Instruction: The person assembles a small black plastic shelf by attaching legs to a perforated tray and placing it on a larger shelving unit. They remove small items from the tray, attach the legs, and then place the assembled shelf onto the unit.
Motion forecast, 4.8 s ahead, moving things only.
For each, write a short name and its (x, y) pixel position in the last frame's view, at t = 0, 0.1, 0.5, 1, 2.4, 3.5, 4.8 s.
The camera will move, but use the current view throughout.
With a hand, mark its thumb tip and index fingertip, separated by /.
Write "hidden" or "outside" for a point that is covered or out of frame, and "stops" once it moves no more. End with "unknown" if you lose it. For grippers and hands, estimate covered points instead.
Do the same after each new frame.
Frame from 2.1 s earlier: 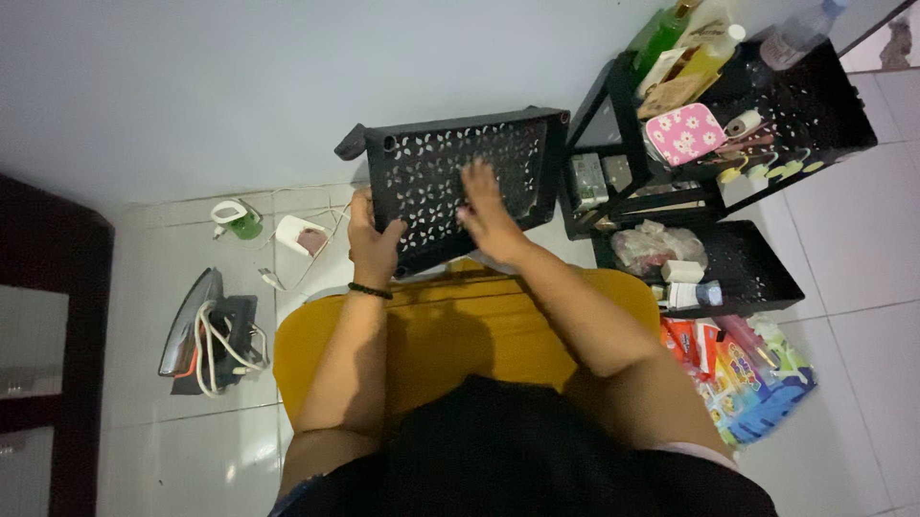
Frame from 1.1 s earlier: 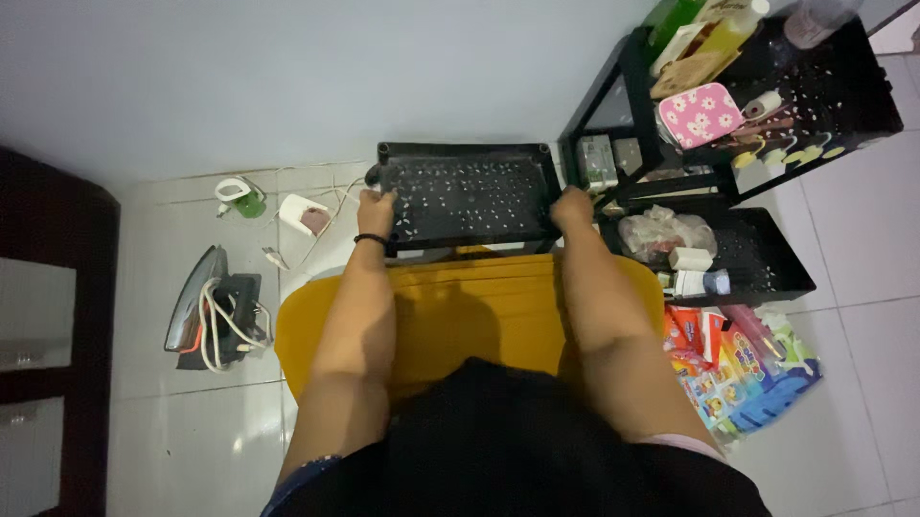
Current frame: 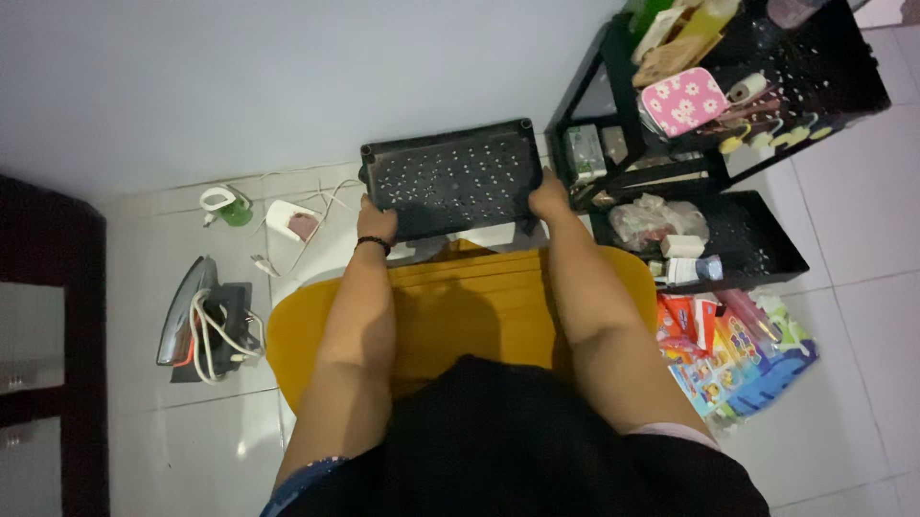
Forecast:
black perforated tray with wheels: (453, 182) (453, 181) (468, 176) (476, 179) (479, 180) (480, 179) (433, 170)
left hand: (389, 211)/(363, 196) (388, 211)/(362, 195) (393, 206)/(365, 186) (399, 208)/(370, 185) (400, 215)/(374, 193) (401, 208)/(384, 189) (420, 169)/(419, 161)
right hand: (540, 191)/(548, 165) (538, 190)/(549, 163) (565, 214)/(556, 218) (732, 252)/(732, 250) (727, 265)/(716, 260) (845, 260)/(840, 253) (436, 212)/(432, 188)

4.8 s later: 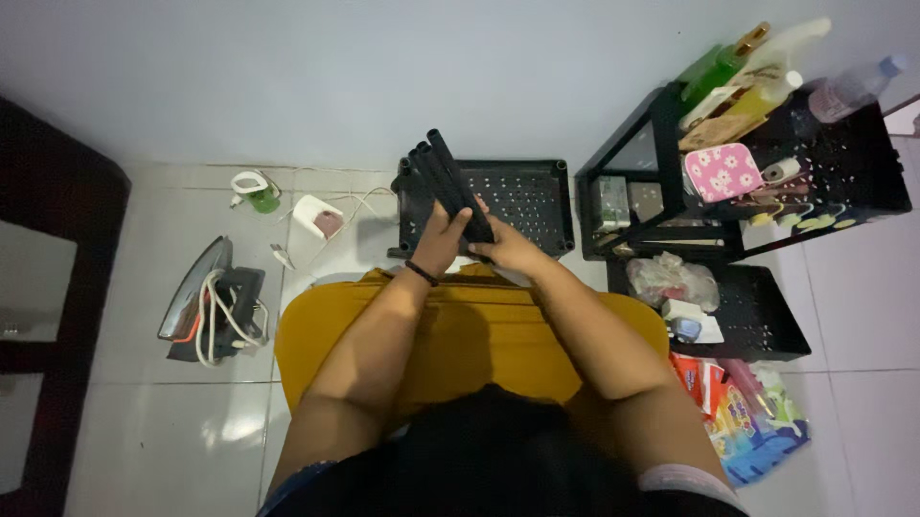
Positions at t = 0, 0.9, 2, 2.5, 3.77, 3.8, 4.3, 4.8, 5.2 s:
black plastic rod: hidden (551, 172) (598, 164) (595, 141) (598, 141) (598, 140) stops
black plastic rod: hidden hidden hidden hidden hidden hidden hidden (617, 216) (611, 241)
left hand: (470, 208)/(469, 199) (485, 227)/(481, 209) (484, 268)/(483, 256) (476, 264)/(482, 255) (478, 268)/(482, 248) (480, 268)/(482, 246) (499, 235)/(491, 217) (477, 248)/(490, 233) (477, 272)/(485, 256)
right hand: (473, 249)/(472, 224) (561, 168)/(571, 157) (609, 156)/(618, 155) (606, 127)/(617, 121) (606, 135)/(623, 120) (607, 136)/(626, 119) (514, 230)/(528, 222) (622, 206)/(633, 203) (635, 219)/(661, 208)

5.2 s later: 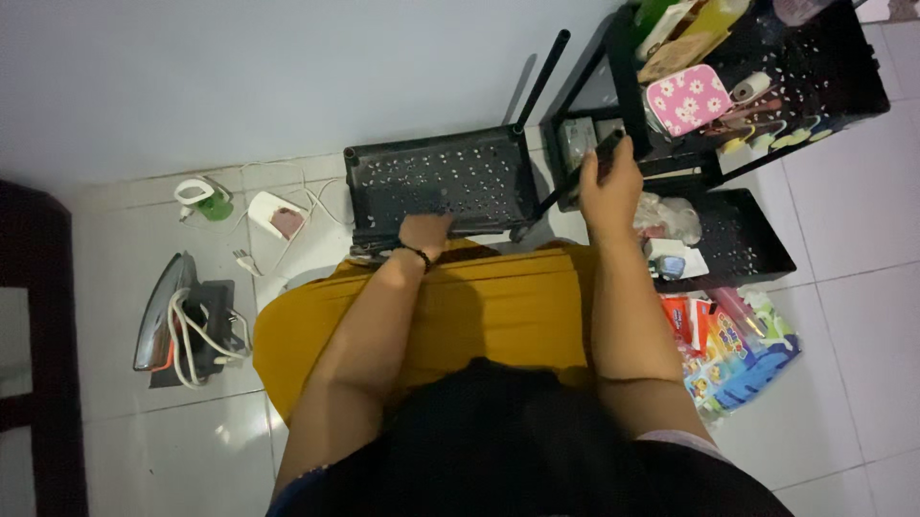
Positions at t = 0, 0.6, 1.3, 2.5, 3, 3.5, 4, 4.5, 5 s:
black plastic rod: hidden hidden hidden hidden (421, 142) (353, 128) (322, 130) (317, 101) (315, 95)
black plastic rod: hidden hidden hidden hidden (331, 142) (311, 158) stops
left hand: (446, 237)/(451, 219) (440, 231)/(445, 223) (439, 233)/(445, 225) (442, 198)/(434, 189) (340, 154)/(325, 140) (324, 181)/(317, 185) (338, 185)/(331, 183) stops
right hand: (591, 154)/(616, 138) (584, 172)/(602, 153) (590, 174)/(606, 153) (447, 195)/(440, 164) (417, 136)/(420, 128) (345, 122)/(344, 114) (301, 126)/(301, 112) (292, 87)/(291, 48) (288, 82)/(292, 54)

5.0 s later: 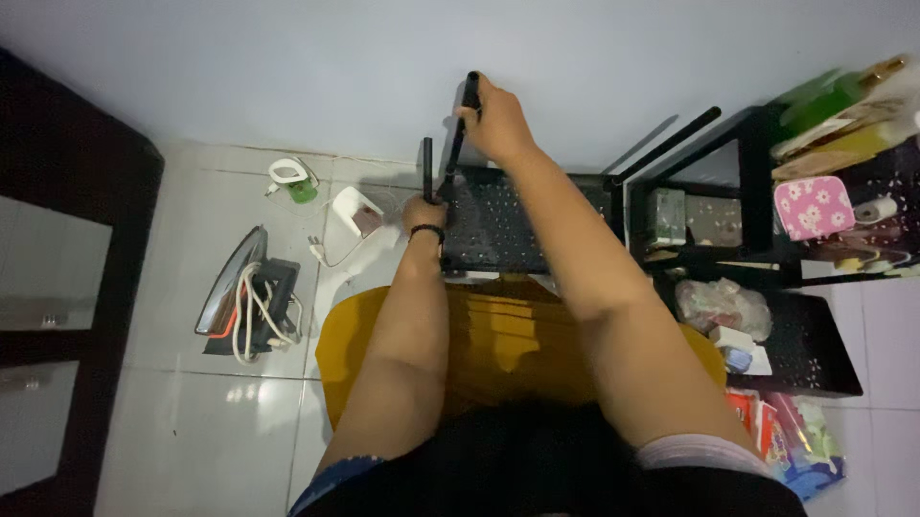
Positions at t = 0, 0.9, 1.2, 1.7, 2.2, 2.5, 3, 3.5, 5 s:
black plastic rod: (427, 175) (429, 174) (430, 179) (430, 171) (431, 172) (439, 176) (429, 177) (427, 177) (472, 224)
left hand: (443, 202)/(435, 205) (446, 201)/(438, 203) (450, 203)/(440, 205) (451, 198)/(442, 201) (451, 200)/(442, 206) (455, 205)/(444, 213) (450, 199)/(440, 204) (448, 200)/(437, 206) (427, 225)/(430, 214)
right hand: (459, 112)/(470, 87) (548, 196)/(550, 173) (900, 459)/outside outside outside outside unknown

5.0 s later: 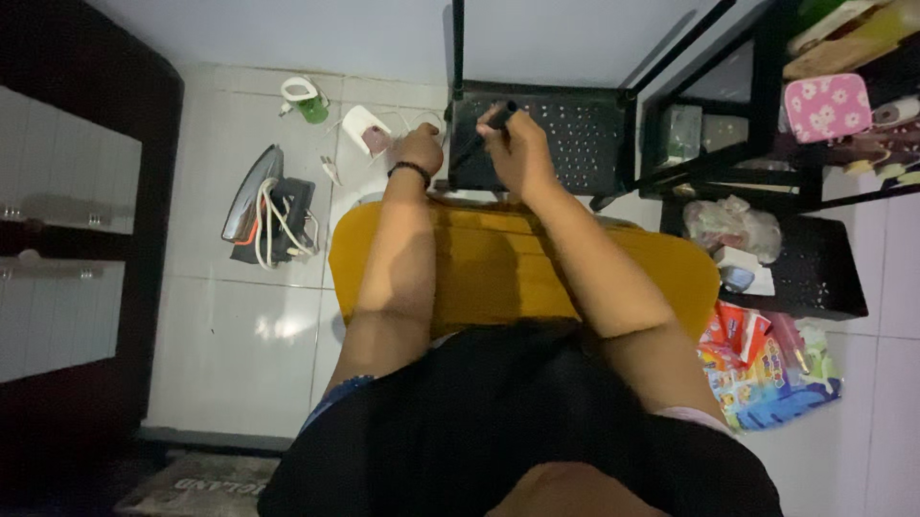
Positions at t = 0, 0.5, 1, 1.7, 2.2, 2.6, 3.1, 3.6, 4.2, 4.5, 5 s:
black plastic rod: (480, 138) (478, 151) (447, 161) (455, 150) (466, 152) stops
black perforated tray: (766, 258) (766, 258) (766, 258) (766, 258) (766, 258) (766, 258) (805, 266) (807, 272) (885, 325) (916, 329) (724, 242)
left hand: (435, 142)/(438, 130) (449, 166)/(434, 160) (447, 158)/(433, 157) (446, 161)/(436, 161) (452, 148)/(441, 155) (452, 141)/(445, 154) (460, 128)/(449, 143) (447, 116)/(454, 110) (404, 82)/(391, 59) (529, 155)/(522, 129) (612, 230)/(644, 237)
right hand: (483, 127)/(486, 122) (481, 139)/(484, 137) (440, 155)/(448, 135) (450, 149)/(458, 130) (629, 176)/(639, 149) (840, 271)/(848, 264) (831, 299)/(834, 311) (853, 302)/(831, 309) (914, 385)/(901, 384) outside (821, 272)/(813, 255)

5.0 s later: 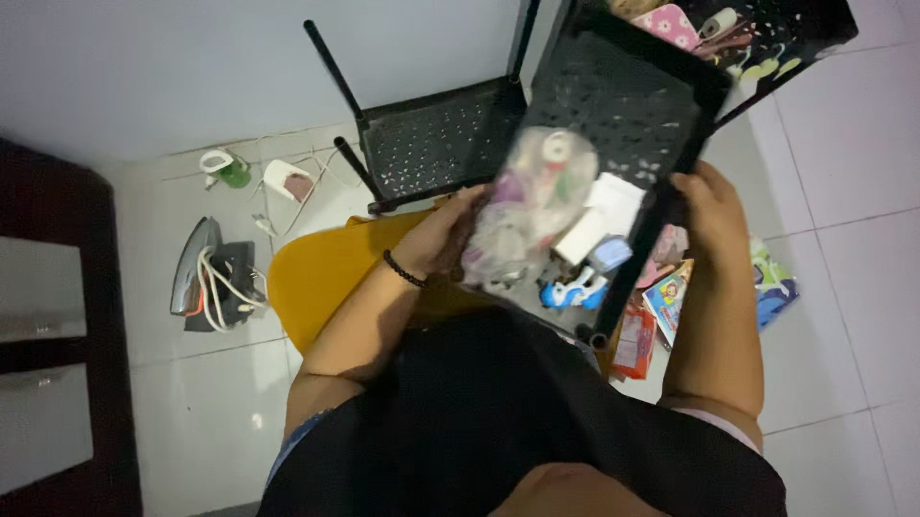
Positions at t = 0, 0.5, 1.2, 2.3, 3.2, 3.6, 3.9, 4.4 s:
black perforated tray: (597, 180) (496, 161) (359, 158) (225, 151) (233, 150) (225, 149) (229, 145) (238, 143)
small pale blue container: (609, 254) (609, 254) (453, 186) hidden hidden (480, 164) (480, 164) (501, 142)
blue and white toy figure: (572, 292) (572, 292) (572, 292) (572, 292) (400, 134) (497, 132) (500, 149) hidden
left hand: (471, 193)/(513, 194) (420, 220)/(425, 188) (323, 252)/(310, 206) (265, 240)/(235, 215) (287, 244)/(248, 220) (285, 247)/(248, 222) (288, 245)/(253, 220) (293, 244)/(258, 219)
right hand: (680, 181)/(673, 169) (597, 156)/(617, 110) (462, 206)/(440, 184) (480, 148)/(477, 130) (418, 112)/(412, 101) (514, 114)/(511, 111) (518, 125)/(515, 122) (509, 139)/(522, 130)

